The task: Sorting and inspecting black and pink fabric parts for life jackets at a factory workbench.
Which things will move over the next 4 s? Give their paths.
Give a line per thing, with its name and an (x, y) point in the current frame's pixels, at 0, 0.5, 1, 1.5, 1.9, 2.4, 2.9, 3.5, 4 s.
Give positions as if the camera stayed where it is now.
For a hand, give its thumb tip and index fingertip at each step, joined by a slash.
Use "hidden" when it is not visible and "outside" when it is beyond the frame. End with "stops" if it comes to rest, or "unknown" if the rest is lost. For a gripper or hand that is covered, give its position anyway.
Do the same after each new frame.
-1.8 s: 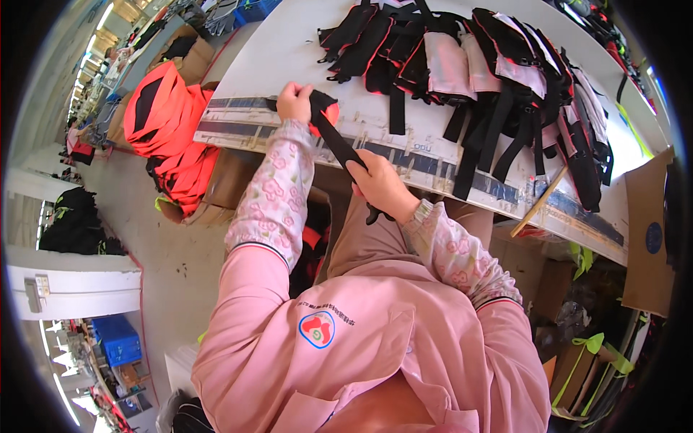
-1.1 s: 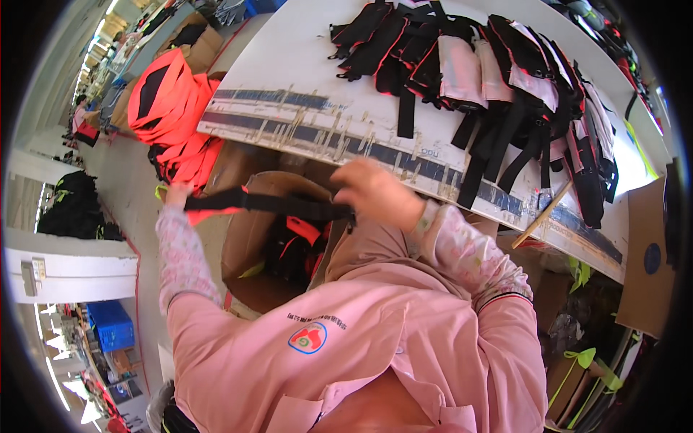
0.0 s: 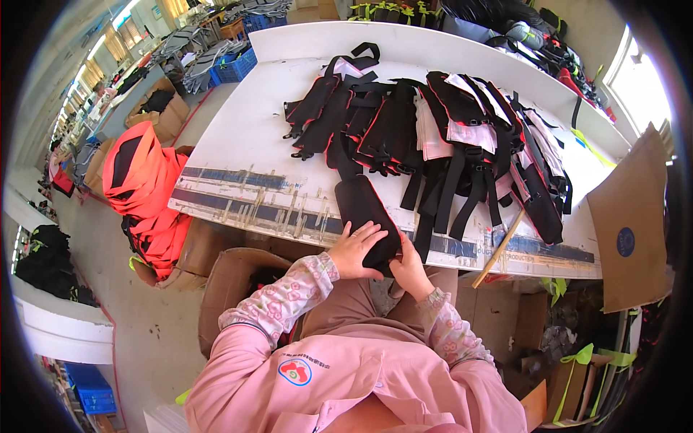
black and neon-pink padded strap: (365, 216) (364, 208) (356, 217) (350, 201) (367, 200) (360, 200) (355, 203) (337, 200) (361, 217)
left hand: (382, 275)/(384, 233) (380, 262)/(381, 236) (341, 230)/(343, 224) (344, 219)/(366, 217) (345, 203)/(357, 202) (328, 207)/(353, 206) (306, 189)/(335, 190) (308, 206)/(319, 195) (351, 215)/(348, 207)
right hand: (395, 259)/(399, 230) (391, 244)/(393, 227) (373, 227)/(374, 223) (381, 212)/(384, 211) (392, 201)/(383, 194) (408, 206)/(398, 208) (413, 200)/(393, 193) (380, 210)/(354, 215) (353, 240)/(362, 217)

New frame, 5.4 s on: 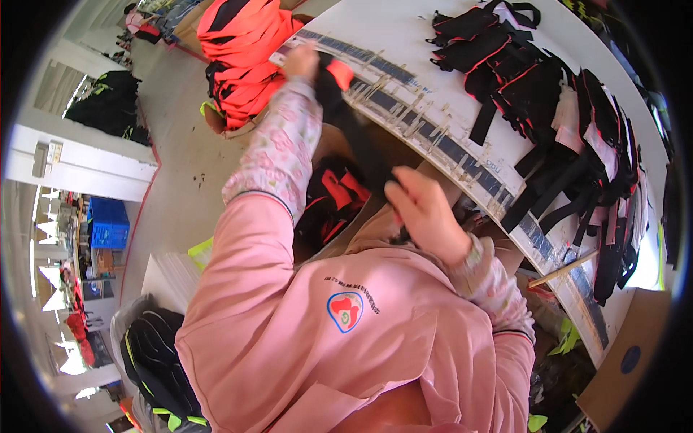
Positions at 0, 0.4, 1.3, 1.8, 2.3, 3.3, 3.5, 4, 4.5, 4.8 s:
black and neon-pink padded strap: (332, 89) (252, 153) hidden hidden hidden hidden hidden hidden hidden hidden
black and neon-pink padded strap: (533, 95) (533, 95) (527, 107) (512, 161) (504, 153) (496, 154) (513, 151) (494, 162) (510, 147) (516, 145)
left hand: (312, 42)/(309, 54) (240, 125)/(234, 120) (440, 106)/(440, 103) (485, 180)/(493, 164) (465, 187)/(469, 177) (460, 170)/(466, 156) (460, 168)/(469, 159) (470, 152)/(496, 163) (479, 162)/(489, 151) (479, 156)/(492, 160)
right hand: (393, 190)/(389, 188) (430, 156)/(433, 137) (512, 147)/(515, 146) (480, 209)/(482, 203) (479, 191)/(485, 188) (488, 186)/(493, 181) (487, 187)/(493, 183) (513, 174)/(518, 174) (517, 170)/(509, 146) (529, 174)/(524, 182)

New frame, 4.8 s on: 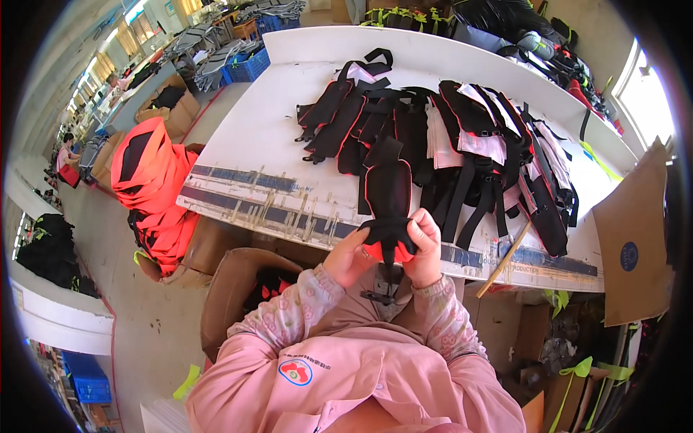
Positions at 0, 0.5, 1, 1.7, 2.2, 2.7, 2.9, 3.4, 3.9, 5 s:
black and neon-pink padded strap: (388, 206) (381, 225) (361, 213) (364, 228) (347, 233) (289, 204) (257, 210) (185, 279) hidden hidden
black and neon-pink padded strap: (325, 105) (325, 105) (325, 105) (325, 105) (325, 105) (325, 105) (325, 105) (325, 105) (325, 105) (318, 118)
left hand: (366, 229)/(380, 224) (346, 236)/(371, 237) (335, 198)/(358, 197) (356, 226)/(354, 220) (351, 226)/(345, 235) (273, 173)/(267, 184) (237, 174)/(233, 185) (154, 249)/(149, 258) (244, 195)/(242, 193) (325, 156)/(318, 143)
right hand: (412, 221)/(412, 229) (424, 220)/(415, 232) (395, 218)/(379, 222) (354, 255)/(366, 232) (349, 262)/(364, 232) (313, 252)/(319, 260) (298, 273)/(308, 278) (291, 301)/(287, 286) (389, 182)/(396, 155) (384, 195)/(393, 164)

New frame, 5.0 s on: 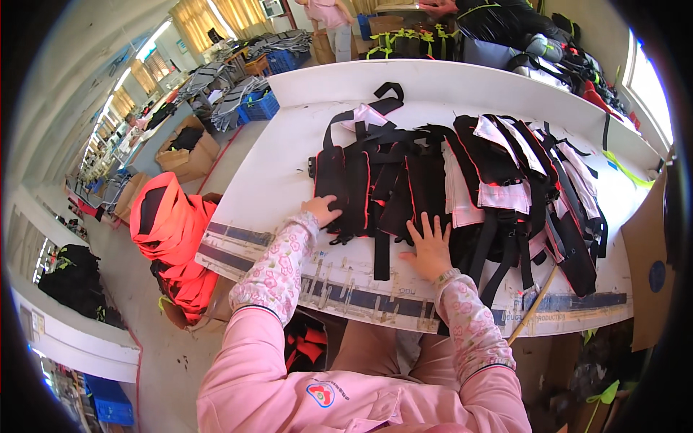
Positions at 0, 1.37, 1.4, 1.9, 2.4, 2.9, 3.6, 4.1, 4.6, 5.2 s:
black and neon-pink padded strap: (329, 179) (386, 291) (387, 292) (379, 300) (372, 302) (378, 319) (382, 318) (341, 331) (339, 339) (347, 338)
left hand: (342, 213)/(334, 198) (394, 309)/(395, 301) (396, 309)/(397, 300) (380, 313)/(373, 290) (374, 301)/(392, 295) (380, 288)/(397, 288) (404, 302)/(416, 302) (359, 281)/(383, 289) (362, 298)/(378, 296) (375, 326)/(379, 311)
right hand: (404, 256)/(412, 222) (407, 312)/(411, 297) (410, 310)/(412, 298) (409, 295)/(407, 291) (414, 299)/(413, 300) (421, 299)/(410, 292) (440, 289)/(423, 288) (413, 298)/(383, 301) (405, 300)/(383, 309) (414, 295)/(401, 309)

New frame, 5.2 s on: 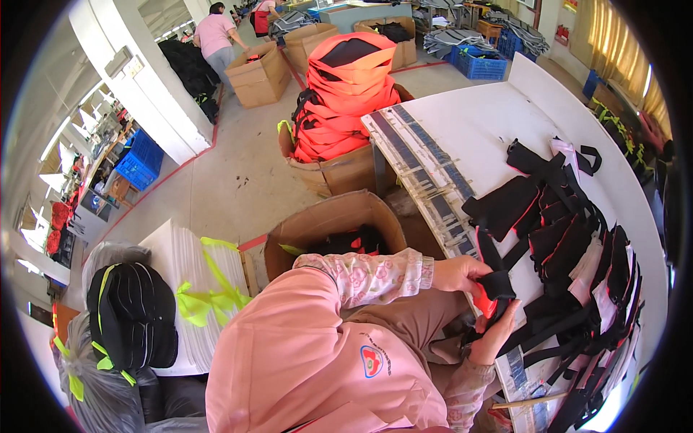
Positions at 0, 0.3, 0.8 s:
black and neon-pink padded strap: (494, 284) (501, 273) (493, 262)
left hand: (482, 296)/(494, 289) (487, 273)/(494, 278) (486, 221)/(484, 238)
right hand: (519, 302)/(501, 303) (520, 304)/(506, 297) (480, 294)/(463, 297)

